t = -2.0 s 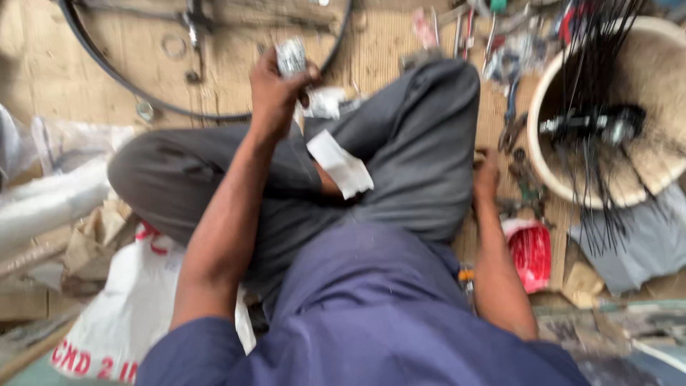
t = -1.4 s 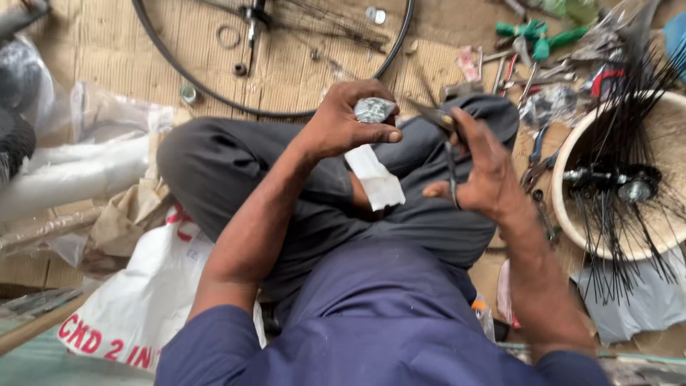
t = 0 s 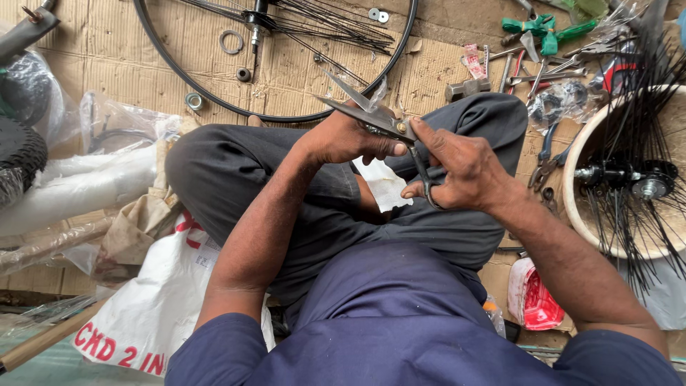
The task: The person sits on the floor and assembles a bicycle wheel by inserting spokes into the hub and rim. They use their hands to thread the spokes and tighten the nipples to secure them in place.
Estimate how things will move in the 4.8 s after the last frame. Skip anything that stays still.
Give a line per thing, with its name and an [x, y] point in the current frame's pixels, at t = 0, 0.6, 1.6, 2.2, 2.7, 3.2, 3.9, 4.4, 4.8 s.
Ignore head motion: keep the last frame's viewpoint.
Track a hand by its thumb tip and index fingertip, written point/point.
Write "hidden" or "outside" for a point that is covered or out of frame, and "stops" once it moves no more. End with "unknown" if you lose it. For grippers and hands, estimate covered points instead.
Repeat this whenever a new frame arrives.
small clear plastic packet of spoke nipples: [373, 114] [382, 103] [364, 77] hidden hidden outside [386, 66] [378, 138] [335, 92]
large metal scissors: [401, 128] [548, 129] hidden [536, 140] stops
small round brown bowl: hidden hidden outside [486, 6] stops
left hand: [404, 150]/[395, 142] [406, 116]/[401, 117] [381, 77]/[380, 85] [453, 9]/[448, 6] [450, 6]/[450, 2] outside [396, 87]/[395, 75] [367, 142]/[362, 128] [331, 93]/[321, 64]
right hand: [407, 196]/[416, 116] [524, 148]/[544, 134] outside outside outside outside [395, 30]/[385, 28] [398, 117]/[396, 112] [442, 107]/[449, 99]

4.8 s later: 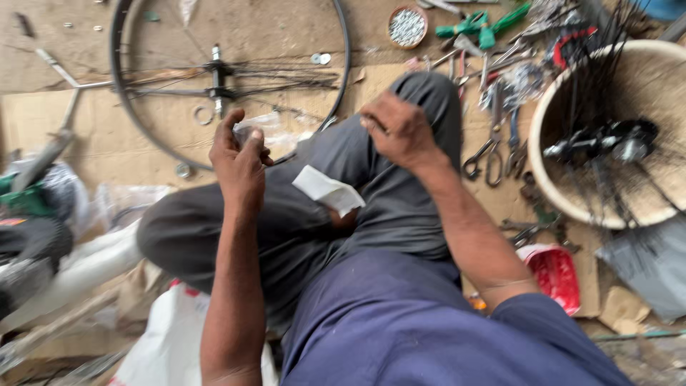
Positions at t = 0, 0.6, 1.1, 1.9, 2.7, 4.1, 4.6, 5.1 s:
small clear plastic packet of spoke nipples: [264, 131] outside [361, 125] [359, 125] [364, 109] hidden hidden hidden
black wheel hub with loose spokes: [218, 80] [218, 80] [218, 80] [218, 80] [218, 80] [218, 80] [200, 95] [201, 97]
knotted green plastic bundle: [469, 28] [469, 28] [483, 20] [429, 50] stops
left hand: [259, 132]/[247, 110] outside [356, 124]/[344, 133] [358, 123]/[349, 131] [352, 112]/[346, 110] [166, 92]/[154, 88] [164, 109]/[159, 104] [173, 104]/[166, 103]
right hand: [359, 122]/[362, 114] [390, 93]/[392, 85] [459, 58]/[466, 40] [456, 27]/[456, 19] [444, 48]/[451, 35] [273, 121]/[263, 66] [281, 91]/[271, 78] [285, 90]/[273, 82]

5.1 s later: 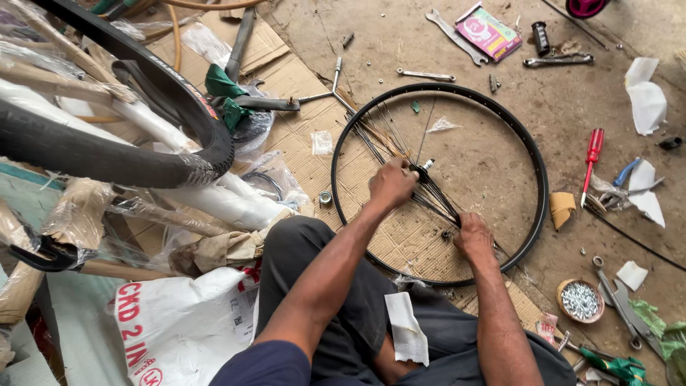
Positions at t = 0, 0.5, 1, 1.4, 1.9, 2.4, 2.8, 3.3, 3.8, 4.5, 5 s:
black wheel hub with loose spokes: [414, 178] [412, 179] [439, 205] [450, 212] [441, 182] [449, 181] [449, 178] [445, 172] [451, 173] [456, 184] [460, 181]
left hand: [411, 177]/[403, 168] [397, 163]/[382, 175] [412, 158]/[417, 169] [413, 148]/[426, 144] [386, 156]/[398, 154] [389, 146]/[399, 146] [388, 147]/[396, 147] [380, 151]/[392, 154] [393, 147]/[401, 149] [419, 173]/[420, 174] [426, 230]/[425, 227]
right hand: [463, 230]/[461, 216] [470, 216]/[472, 220] [523, 256]/[522, 253] [526, 272]/[534, 268] [512, 235]/[514, 231] [463, 205]/[474, 192] [481, 192]/[482, 191] [500, 212]/[500, 202] [437, 242]/[433, 237] [439, 248]/[432, 244] [448, 244]/[440, 243]

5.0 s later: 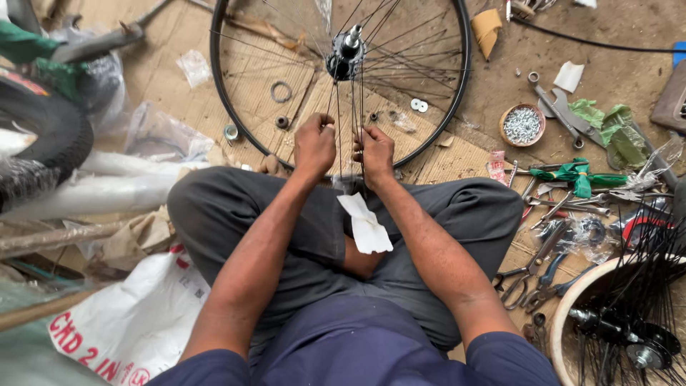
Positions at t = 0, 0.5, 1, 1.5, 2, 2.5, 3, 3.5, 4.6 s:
black wheel hub with loose spokes: [345, 56] [347, 60] [344, 65] [342, 62] [346, 61] [349, 59] [351, 62] [349, 80] hidden
black bicycle wheel rim: [340, 51] [340, 51] [340, 51] [340, 51] [340, 51] [340, 51] [340, 51] [340, 51] [352, 164]
left hand: [329, 124]/[330, 122] [318, 107]/[314, 81] [303, 94]/[307, 93] [309, 89]/[310, 87] [298, 82]/[305, 85] [321, 100]/[316, 97] [344, 114]/[340, 116] [345, 152]/[341, 153] [340, 220]/[343, 207]
right hand: [362, 129]/[354, 132] [374, 121]/[355, 130] [362, 137]/[356, 136] [363, 135]/[357, 131] [363, 133]/[356, 130] [362, 133]/[357, 128] [367, 131]/[361, 130] [349, 158]/[348, 163] [366, 178]/[367, 173]

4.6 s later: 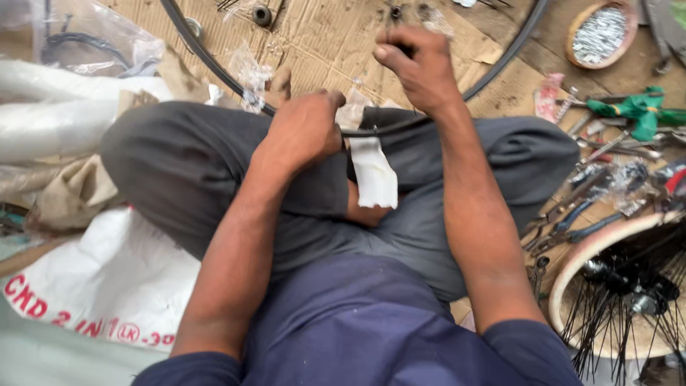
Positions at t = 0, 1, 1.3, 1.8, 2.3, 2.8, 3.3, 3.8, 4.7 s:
black bicycle wheel rim: [354, 16] outside [331, 5] [345, 14] [350, 19] [351, 23] [339, 25] [333, 28] [330, 25]
left hand: [335, 115]/[340, 96] [384, 95]/[382, 78] [385, 160]/[384, 138] [406, 119]/[397, 127] [401, 126]/[386, 134] [402, 123]/[387, 132] [401, 112]/[390, 125] stops
right hand: [379, 50]/[381, 41] [388, 63]/[391, 53] [389, 67]/[393, 58] [385, 71]/[390, 58] [386, 77]/[392, 65] [394, 69]/[406, 64] [408, 60]/[401, 60] stops

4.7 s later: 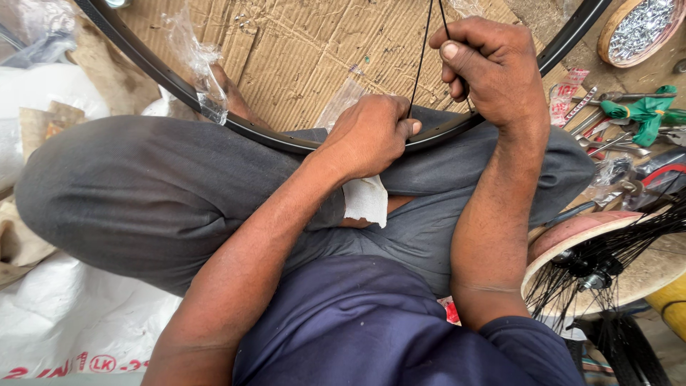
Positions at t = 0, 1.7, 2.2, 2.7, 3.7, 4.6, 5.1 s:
black bicycle wheel rim: [341, 11] [335, 5] outside [387, 4] outside outside outside
left hand: [418, 125]/[402, 132] [420, 126]/[402, 132] [419, 127]/[397, 129] [443, 162]/[423, 173] [443, 148]/[427, 142] [494, 87]/[475, 84] [506, 86]/[490, 85]

